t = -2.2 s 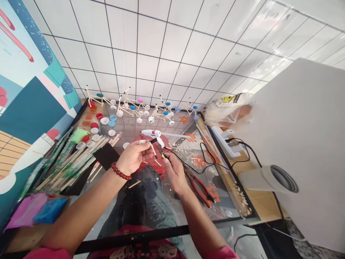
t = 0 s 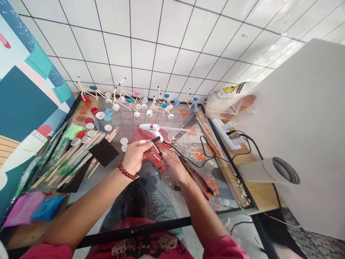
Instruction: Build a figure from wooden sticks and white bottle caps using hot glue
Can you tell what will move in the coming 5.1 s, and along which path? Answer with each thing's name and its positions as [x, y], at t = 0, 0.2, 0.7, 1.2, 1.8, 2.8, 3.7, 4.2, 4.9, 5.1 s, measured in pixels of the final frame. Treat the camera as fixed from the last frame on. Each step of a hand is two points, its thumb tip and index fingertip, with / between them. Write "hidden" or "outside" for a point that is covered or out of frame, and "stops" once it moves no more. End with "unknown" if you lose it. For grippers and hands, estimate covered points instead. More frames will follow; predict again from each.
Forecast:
short wooden stick with black tip: [156, 148] [156, 148] [156, 148] [140, 132] [155, 145] [147, 138] [136, 132] [138, 133] [148, 138] [152, 138]
yellow and black utility knife: [160, 152] [159, 152] [159, 152] [161, 149] [163, 156] [155, 157] stops
white hot glue gun: [152, 129] [152, 129] [152, 129] [152, 129] [152, 129] [152, 128] [171, 130] [156, 128] [151, 130] [151, 130]
left hand: [156, 143]/[153, 143] [156, 142]/[153, 142] [155, 143]/[152, 142] [135, 127]/[134, 127] [155, 140]/[152, 139] [149, 135]/[145, 132] [140, 128]/[136, 127] [141, 129]/[136, 129] [150, 136]/[147, 136] [153, 138]/[150, 138]
right hand: [162, 151]/[162, 160] [161, 151]/[161, 160] [161, 151]/[160, 160] [163, 153]/[162, 157] [158, 158]/[160, 148] [158, 140]/[161, 132] [169, 138]/[169, 136] [158, 135]/[157, 130] [152, 146]/[151, 142] [154, 145]/[152, 145]

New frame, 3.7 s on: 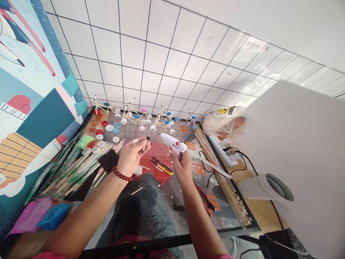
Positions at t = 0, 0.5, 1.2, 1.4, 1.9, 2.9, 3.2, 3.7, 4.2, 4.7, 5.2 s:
short wooden stick with black tip: [146, 145] [147, 145] [155, 150] [158, 150] [160, 154] [154, 151] [152, 149] stops
white hot glue gun: [174, 144] [160, 142] [157, 143] [157, 143] [157, 143] [157, 143] [156, 143] [172, 151] [168, 156] stops
left hand: [149, 141]/[145, 140] [150, 142]/[145, 141] [158, 149]/[154, 148] [160, 150]/[157, 151] [162, 153]/[159, 152] [157, 148]/[152, 148] [155, 147]/[151, 146] [152, 144]/[147, 144] [155, 146]/[151, 146] stops
right hand: [172, 151]/[172, 149] [161, 148]/[161, 144] [158, 158]/[157, 154] [160, 156]/[157, 157] [161, 159]/[157, 161] [163, 153]/[162, 155] [156, 149]/[157, 146] [167, 161]/[168, 153] [167, 166]/[164, 160] stops

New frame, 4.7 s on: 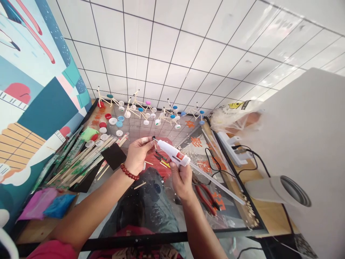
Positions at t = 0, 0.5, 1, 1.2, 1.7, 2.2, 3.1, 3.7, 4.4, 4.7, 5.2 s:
short wooden stick with black tip: [155, 144] [155, 144] [155, 144] [156, 144] [157, 145] [155, 144] [156, 145] [149, 139] [152, 140] [154, 142] [159, 145]
white hot glue gun: [174, 153] [175, 153] [176, 154] [176, 153] [176, 153] [176, 154] [176, 153] [164, 139] stops
short plain wooden stick: [140, 186] [140, 186] [140, 186] [140, 186] [140, 186] [140, 186] [140, 186] [140, 186] [140, 186] [140, 185] [171, 152]
left hand: [159, 141]/[154, 140] [160, 141]/[155, 140] [159, 141]/[155, 140] [160, 142]/[156, 141] [161, 143]/[156, 141] [159, 141]/[155, 140] [160, 142]/[156, 141] [152, 136]/[147, 135] [155, 138]/[150, 137] [157, 140]/[153, 138] [163, 143]/[158, 142]
right hand: [172, 163]/[170, 159] [173, 162]/[171, 158] [173, 163]/[172, 159] [173, 163]/[171, 160] [173, 163]/[172, 158] [173, 163]/[173, 156] [174, 163]/[173, 156] [163, 145]/[161, 141] [168, 156]/[170, 149] [146, 182]/[142, 183] [173, 154]/[170, 154]

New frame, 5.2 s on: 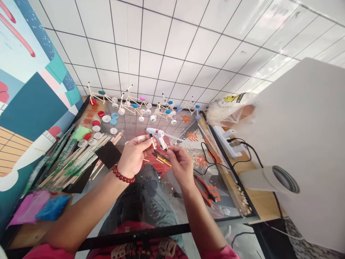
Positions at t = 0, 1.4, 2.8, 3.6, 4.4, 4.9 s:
short wooden stick with black tip: [153, 142] [160, 150] [164, 150] [165, 153] stops
short plain wooden stick: [167, 149] [161, 153] [166, 152] [167, 155] stops
left hand: [157, 140]/[153, 139] [163, 147]/[160, 148] [161, 146]/[157, 145] [167, 150]/[163, 150] [164, 150]/[163, 148] [162, 148]/[161, 148]
right hand: [168, 151]/[165, 151] [160, 157]/[157, 153] [165, 155]/[164, 155] [167, 158]/[165, 157] stops

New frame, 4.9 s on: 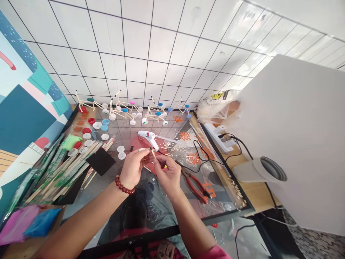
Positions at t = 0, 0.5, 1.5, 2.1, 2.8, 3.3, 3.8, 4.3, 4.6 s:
left hand: [151, 150]/[151, 150] [147, 143]/[145, 146] [147, 144]/[145, 145] [148, 147]/[147, 147] [144, 145]/[146, 148] [147, 149]/[150, 148] [145, 149]/[149, 146] [148, 152]/[151, 152] [144, 150]/[148, 146]

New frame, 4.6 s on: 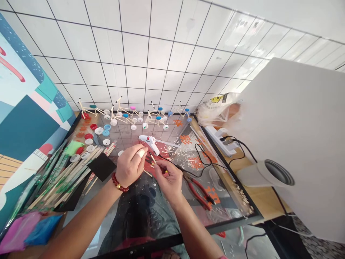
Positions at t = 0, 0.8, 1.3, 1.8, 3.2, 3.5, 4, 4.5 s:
left hand: [144, 155]/[148, 150] [153, 153]/[150, 155] [153, 154]/[151, 153] [150, 154]/[151, 152] [154, 154]/[151, 153] [152, 154]/[151, 156] stops

